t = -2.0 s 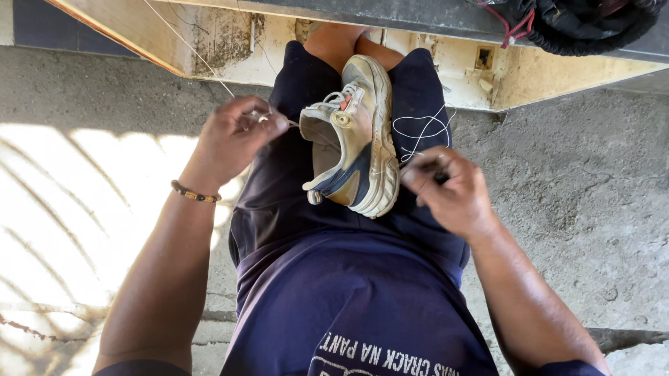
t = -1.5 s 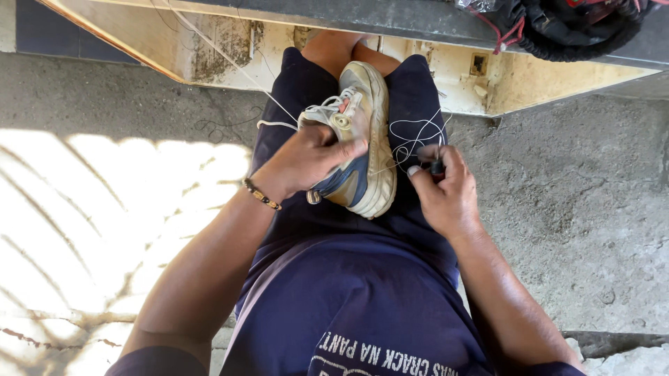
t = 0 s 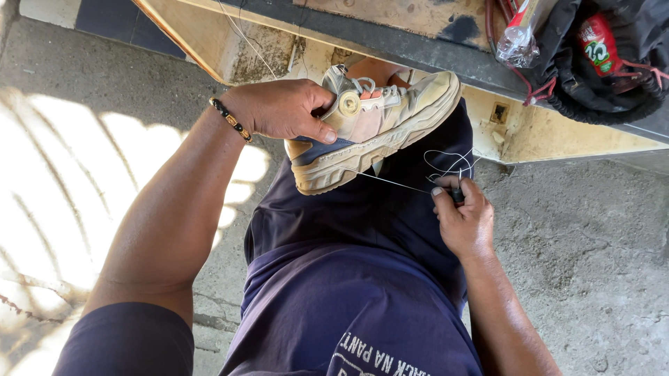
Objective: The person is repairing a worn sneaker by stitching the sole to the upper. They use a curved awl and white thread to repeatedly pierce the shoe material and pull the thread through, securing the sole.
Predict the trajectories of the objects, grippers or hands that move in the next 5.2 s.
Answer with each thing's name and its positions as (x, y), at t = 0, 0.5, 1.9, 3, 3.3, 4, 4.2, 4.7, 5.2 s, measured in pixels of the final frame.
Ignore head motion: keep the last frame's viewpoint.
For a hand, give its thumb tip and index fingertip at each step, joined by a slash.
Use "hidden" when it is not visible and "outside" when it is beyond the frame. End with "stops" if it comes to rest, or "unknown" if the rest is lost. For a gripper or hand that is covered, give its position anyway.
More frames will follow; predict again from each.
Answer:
worn white and beige sneaker: (374, 133) (374, 134) (399, 172) (399, 174) (396, 171) (392, 172) (391, 171) (390, 170) (382, 166)
red and black handled awl: (456, 193) (456, 193) (449, 237) (439, 232) (435, 229) (418, 223) (414, 223) (402, 221) (407, 219)
left hand: (331, 138)/(324, 131) (333, 139)/(327, 132) (390, 219)/(376, 214) (396, 222)/(386, 220) (395, 221)/(383, 221) (389, 229)/(373, 227) (387, 230)/(374, 229) (380, 229)/(370, 227) (383, 231)/(372, 224)
right hand: (438, 189)/(439, 184) (437, 189)/(439, 184) (439, 238)/(434, 214) (435, 233)/(421, 212) (437, 234)/(423, 218) (422, 233)/(427, 233) (425, 236)/(422, 231) (412, 234)/(411, 224) (412, 231)/(415, 213)

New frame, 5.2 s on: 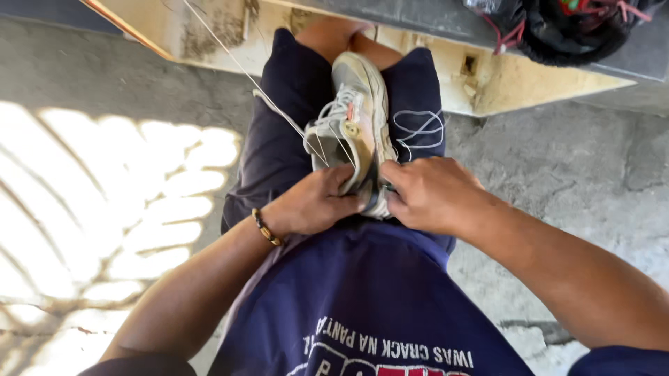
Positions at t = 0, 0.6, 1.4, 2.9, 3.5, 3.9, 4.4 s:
red and black handled awl: (387, 187) (405, 173) (409, 172) (400, 178) (424, 174) (420, 185) (409, 187)
white thread: (418, 131) (277, 148) (298, 148) (419, 133) stops
left hand: (364, 202)/(353, 197) (237, 112)/(231, 111) (289, 148)/(297, 127) (355, 173)/(367, 168) (350, 168)/(364, 168) (353, 160)/(343, 168) (315, 146)/(292, 156)
right hand: (392, 198)/(394, 180) (398, 185)/(400, 169) (401, 182)/(400, 166) (396, 187)/(408, 178) (393, 190)/(437, 176) (420, 196)/(406, 190) (380, 195)/(399, 175)

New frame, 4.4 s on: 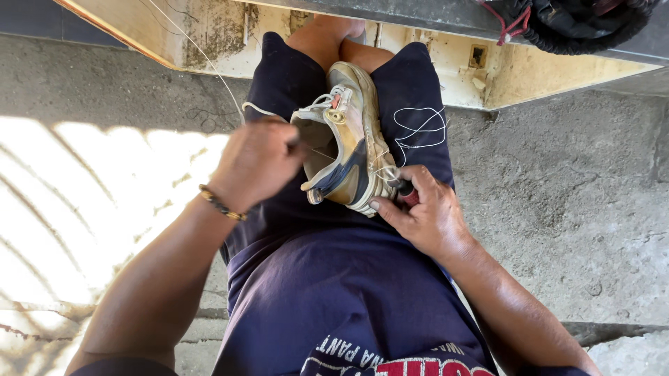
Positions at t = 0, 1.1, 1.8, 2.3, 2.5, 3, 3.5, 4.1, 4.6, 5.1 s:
worn white and beige sneaker: (353, 141) (354, 142) (353, 143) (326, 101) (326, 101) (326, 101) (326, 101) (326, 101) (354, 142) (355, 142)
red and black handled awl: (407, 191) (414, 171) (411, 174) (456, 200) (491, 208) (424, 171) (533, 183) (485, 158) (405, 171) (458, 196)
white thread: (418, 131) (418, 129) (418, 130) (419, 149) (433, 169) (450, 124) (439, 171) (418, 155) (403, 127) (408, 150)
left hand: (308, 151)/(285, 161) (307, 142)/(310, 142) (334, 167)/(344, 155) (317, 126)/(326, 114) (401, 178)/(405, 168) (442, 145)/(430, 155) (409, 146)/(401, 159) (386, 103)/(396, 99) (344, 144)/(317, 175) (316, 135)/(308, 163)
right hand: (377, 200)/(397, 179) (404, 177)/(395, 159) (409, 177)/(404, 164) (456, 188)/(426, 180) (495, 207)/(467, 192) (391, 170)/(386, 163) (496, 191)/(490, 177) (463, 164)/(447, 160) (390, 169)/(389, 158) (454, 189)/(430, 175)

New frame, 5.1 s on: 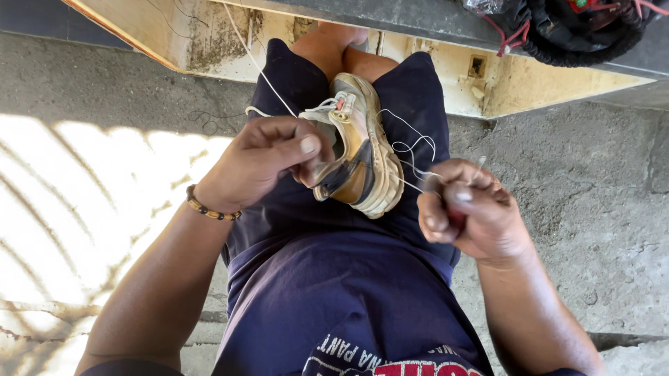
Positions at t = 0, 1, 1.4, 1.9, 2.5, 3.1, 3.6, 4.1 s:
red and black handled awl: (460, 201) (407, 185) (435, 183) (431, 206) (424, 207) (413, 210) (394, 204) (385, 201)
white thread: (414, 155) (408, 143) (409, 143) (429, 162) stops
left hand: (322, 139)/(314, 165) (309, 144)/(282, 154) (286, 133)/(272, 121) (388, 221)/(377, 209) (382, 206)/(375, 203) (378, 216)/(374, 211) (369, 212)/(371, 207) (365, 210)/(368, 202)
right hand: (455, 194)/(433, 180) (368, 187)/(400, 187) (400, 186)/(410, 169) (439, 211)/(419, 189) (423, 213)/(408, 193) (412, 215)/(407, 209) (395, 213)/(394, 204) (384, 208)/(389, 197)

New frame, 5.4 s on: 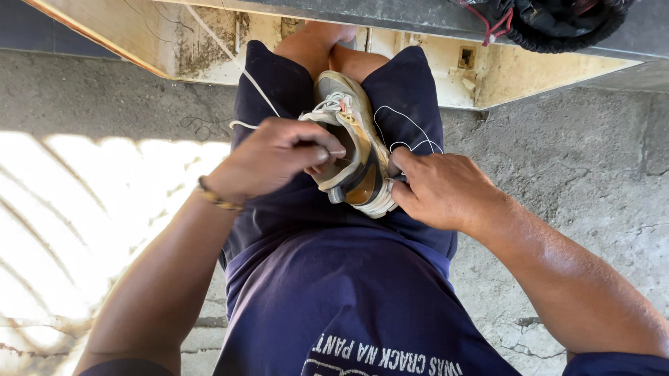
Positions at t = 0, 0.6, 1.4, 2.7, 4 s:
red and black handled awl: (398, 179) (402, 185) (412, 192) (409, 181) (440, 176)
white thread: (406, 134) (408, 140) (408, 152) (405, 139) (416, 153)
left hand: (327, 153)/(344, 149) (340, 180)/(354, 181) (338, 158)/(320, 166) (309, 137)/(305, 130) (420, 143)/(422, 146)
right hand: (395, 186)/(404, 176) (389, 196)/(411, 183) (378, 200)/(403, 175) (402, 186)/(397, 171) (424, 178)/(420, 178)

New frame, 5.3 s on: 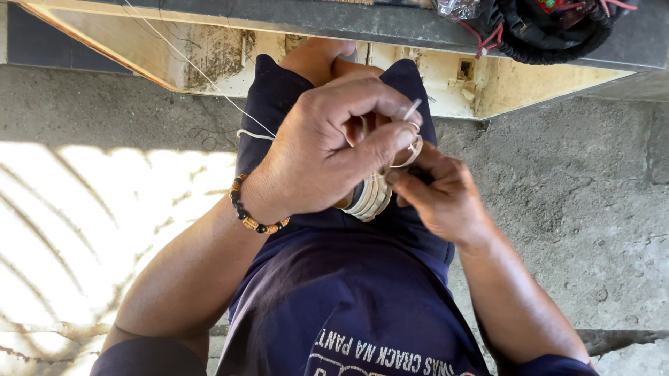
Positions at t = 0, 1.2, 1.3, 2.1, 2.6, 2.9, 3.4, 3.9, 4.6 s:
worn white and beige sneaker: (368, 198) (368, 198) (346, 153) (346, 152) (345, 153) (345, 152) (343, 151) (346, 153) (357, 155)
red and black handled awl: (418, 174) (399, 179) (399, 180) (400, 188) (397, 189) (398, 188) (396, 185) (439, 173) (421, 209)
white thread: (410, 148) (395, 155) (392, 155) (392, 169) (390, 168) (390, 168) (391, 164) (400, 173) (408, 172)
left hand: (414, 124)/(408, 133) (324, 129)/(306, 162) (328, 136)/(314, 172) (351, 160)/(318, 187) (316, 172)/(322, 173) (326, 172)/(299, 174) (299, 156)/(274, 169) (275, 129)/(255, 134) (368, 204)/(359, 202)
right hand: (389, 173)/(386, 169) (389, 184)/(380, 162) (388, 181)/(385, 168) (357, 199)/(394, 184) (358, 199)/(389, 183) (359, 197)/(388, 185) (357, 196)/(388, 186) (411, 171)/(415, 168) (409, 214)/(398, 188)

